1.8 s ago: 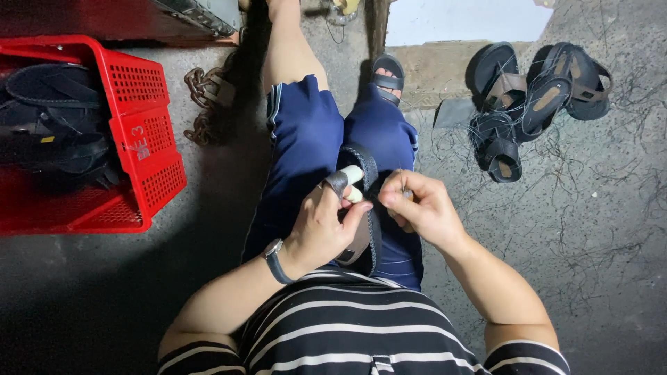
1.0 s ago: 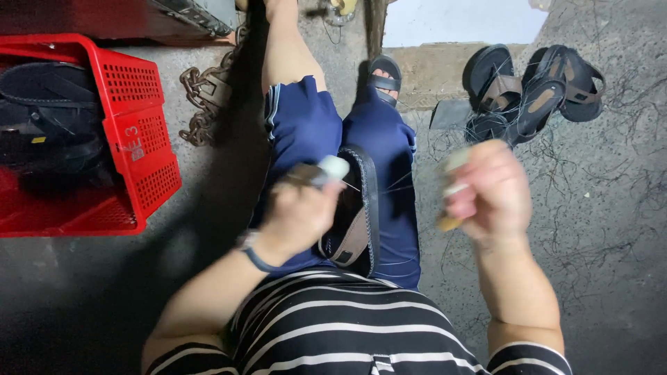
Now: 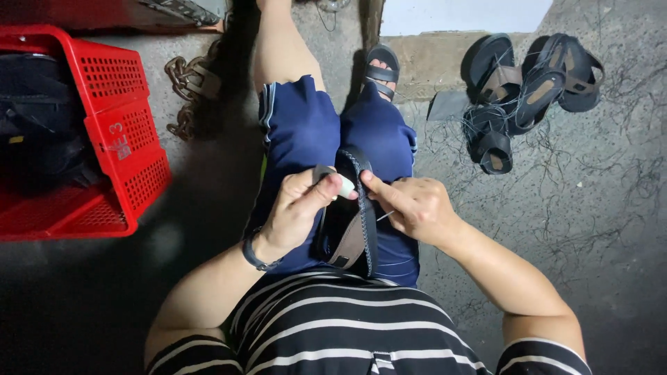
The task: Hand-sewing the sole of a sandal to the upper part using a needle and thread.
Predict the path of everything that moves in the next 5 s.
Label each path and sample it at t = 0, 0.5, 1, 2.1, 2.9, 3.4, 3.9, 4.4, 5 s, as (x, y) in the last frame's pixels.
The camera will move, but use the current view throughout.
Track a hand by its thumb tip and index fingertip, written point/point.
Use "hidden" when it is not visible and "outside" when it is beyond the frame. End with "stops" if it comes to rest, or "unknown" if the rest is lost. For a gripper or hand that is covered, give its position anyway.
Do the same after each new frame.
black sandal with brown strap and yellow sole label: (354, 214) (351, 218) (353, 217) (356, 219) (358, 220) (358, 223) (361, 223) (361, 238) (334, 240)
sewing awl: (390, 214) (383, 202) (376, 197) (370, 207) (370, 200) (373, 200) (426, 190) (567, 298) (344, 281)
light blue sewing thread: (356, 195) (283, 171) (268, 145) (352, 201) (356, 196) (357, 196) (392, 188) (401, 213) (388, 247)
left hand: (344, 176)/(349, 197) (194, 139)/(163, 161) (364, 209)/(341, 196) (348, 208)/(343, 206) (358, 218)/(350, 187) (360, 216)/(349, 193) (379, 211)/(352, 208) (379, 219)/(352, 227) (344, 237)/(312, 207)
right hand: (380, 193)/(366, 176) (395, 202)/(386, 196) (407, 205)/(376, 189) (377, 206)/(371, 193) (379, 207)/(376, 195) (386, 207)/(377, 197) (443, 206)/(417, 182) (435, 258)/(426, 235) (333, 291)/(330, 258)

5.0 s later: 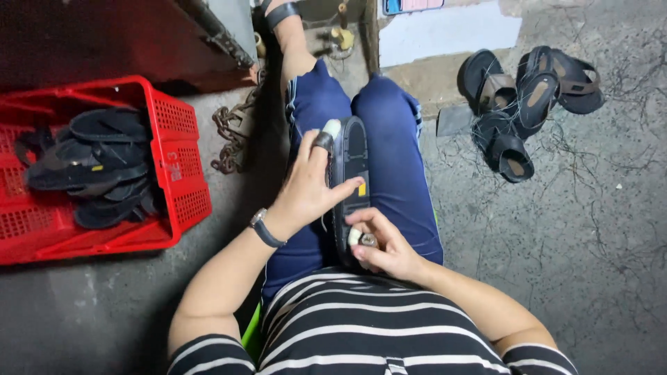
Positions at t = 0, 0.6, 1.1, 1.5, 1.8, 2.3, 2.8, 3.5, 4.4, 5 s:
black sandal with brown strap and yellow sole label: (352, 193) (355, 180) (351, 176) (342, 166) (336, 164) (345, 168) (359, 177) (351, 174) (353, 172) (351, 164)
sewing awl: (367, 241) (370, 150) (366, 149) (377, 154) (369, 156) (384, 159) (390, 157) (374, 152) stops
light blue sewing thread: (411, 223) (407, 256) (407, 256) hidden hidden hidden (358, 170) (380, 228) (374, 223) (369, 212)
left hand: (360, 179)/(329, 153) (357, 179)/(337, 129) (354, 172)/(345, 142) (347, 172)/(343, 146) (345, 164)/(328, 145) (350, 168)/(341, 141) (325, 164)/(311, 162) (339, 145)/(335, 138) (344, 154)/(338, 154) (368, 153)/(349, 145)
right hand: (357, 249)/(352, 219) (384, 160)/(366, 144) (383, 158)/(364, 145) (383, 164)/(366, 142) (377, 161)/(354, 148) (383, 167)/(377, 141) (387, 167)/(383, 142) (370, 161)/(364, 140) (381, 157)/(362, 142) (394, 159)/(372, 143)

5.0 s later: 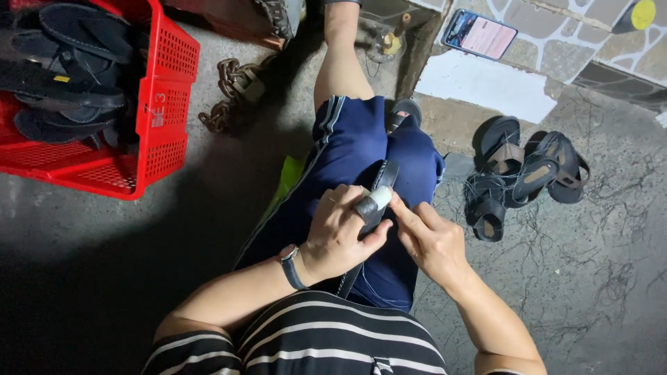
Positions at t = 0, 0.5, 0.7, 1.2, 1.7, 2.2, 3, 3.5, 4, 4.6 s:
black sandal with brown strap and yellow sole label: (370, 227) (368, 237) (367, 249) (367, 251) (367, 260) (366, 256) (382, 262) (385, 311) (121, 274) outside
sewing awl: (396, 209) (396, 206) (402, 212) (535, 287) (420, 227) (393, 219) (511, 299) (427, 299) (461, 307) (422, 281)
light blue sewing thread: (372, 286) (391, 208) (396, 210) (421, 215) (413, 237) (422, 235) (434, 232) (393, 249) (349, 267) (261, 249)
left hand: (391, 220)/(376, 208) (384, 224)/(371, 174) (383, 223)/(367, 179) (380, 215)/(364, 169) (388, 223)/(368, 176) (390, 229)/(370, 176) (406, 239)/(387, 207) (402, 288)/(393, 259) (189, 240)/(34, 261) outside
right hand: (405, 221)/(392, 199) (414, 228)/(402, 201) (396, 219)/(401, 199) (576, 288)/(569, 275) (413, 231)/(422, 196) (415, 202)/(399, 189) (528, 286)/(530, 287) (411, 283)/(415, 268) (467, 296)/(465, 289) (406, 269)/(404, 260)

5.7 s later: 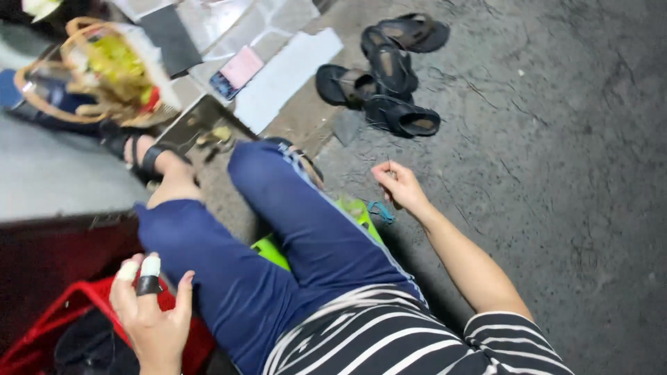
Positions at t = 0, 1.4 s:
black sandal with tan insole patch and loose thread: (402, 117) (459, 194)
left hand: (188, 272)/(153, 258) (254, 235)/(237, 223)
right hand: (376, 172)/(376, 176) (429, 205)/(436, 190)

